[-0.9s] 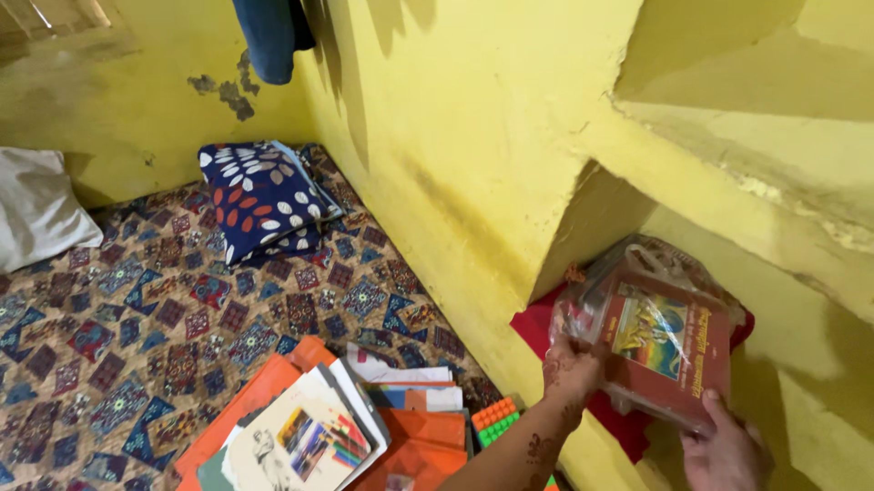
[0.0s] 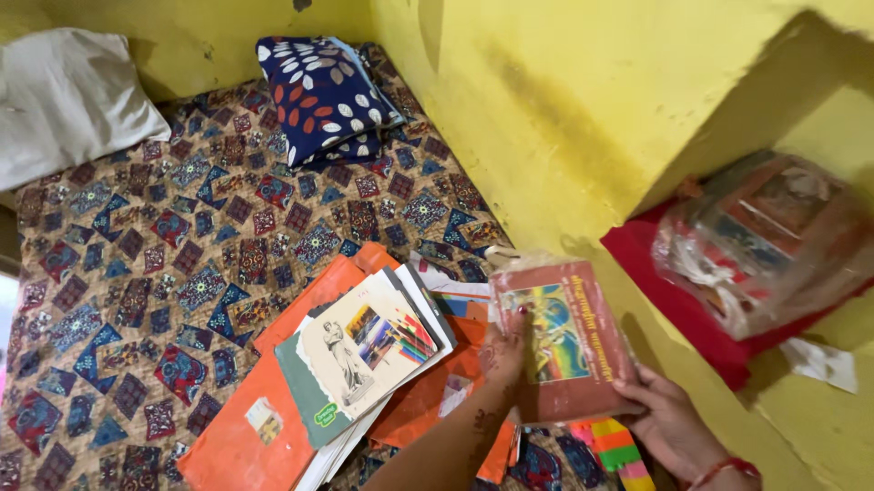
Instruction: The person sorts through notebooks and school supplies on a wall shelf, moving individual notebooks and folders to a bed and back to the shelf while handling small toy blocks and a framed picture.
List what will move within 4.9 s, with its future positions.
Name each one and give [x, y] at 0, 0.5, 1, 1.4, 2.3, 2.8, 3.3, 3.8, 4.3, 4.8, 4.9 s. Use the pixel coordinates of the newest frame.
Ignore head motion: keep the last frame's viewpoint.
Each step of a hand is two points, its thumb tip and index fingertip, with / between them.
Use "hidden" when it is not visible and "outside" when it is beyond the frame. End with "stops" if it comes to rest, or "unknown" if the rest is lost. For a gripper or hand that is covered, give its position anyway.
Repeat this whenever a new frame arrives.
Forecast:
red book in clear plastic wrap: [560, 341] [510, 339] [509, 351] [559, 335] stops
clear plastic bag of books: [765, 241] [765, 241] [765, 241] [765, 241] [779, 195] [794, 191] [773, 199] [780, 196] [783, 193] [771, 213] [767, 219]
left hand: [529, 318]/[506, 335] [498, 347]/[468, 322] [510, 366]/[495, 339] [607, 362]/[619, 323] [710, 246]/[723, 211] [725, 247]/[725, 218] [732, 228]/[730, 181] [740, 225]/[726, 157] [735, 222]/[693, 154] [746, 246]/[687, 182] [740, 244]/[688, 197]
right hand: [624, 382]/[609, 361] [554, 368]/[550, 355] [557, 368]/[565, 356] [689, 310]/[696, 290] [714, 245]/[763, 191] [740, 234]/[754, 211] [744, 209]/[806, 195] [749, 205]/[797, 198] [749, 206]/[793, 201] [791, 219]/[799, 222] [790, 228]/[794, 235]

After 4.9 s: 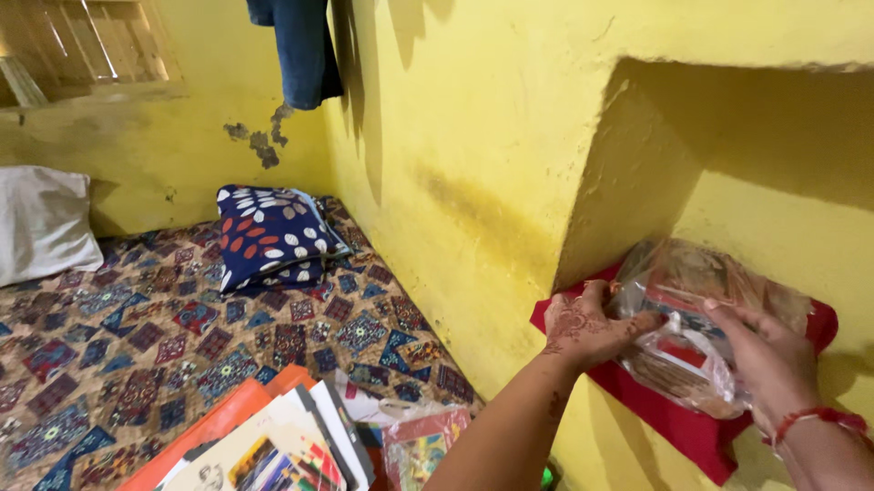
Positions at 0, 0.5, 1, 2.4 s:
clear plastic bag of books: [696, 321] [662, 376] [603, 419] outside
left hand: [661, 327]/[602, 289] [589, 381]/[564, 358] [490, 461]/[470, 427] outside
right hand: [711, 312]/[722, 325] [693, 411]/[711, 391] outside outside/[565, 490]

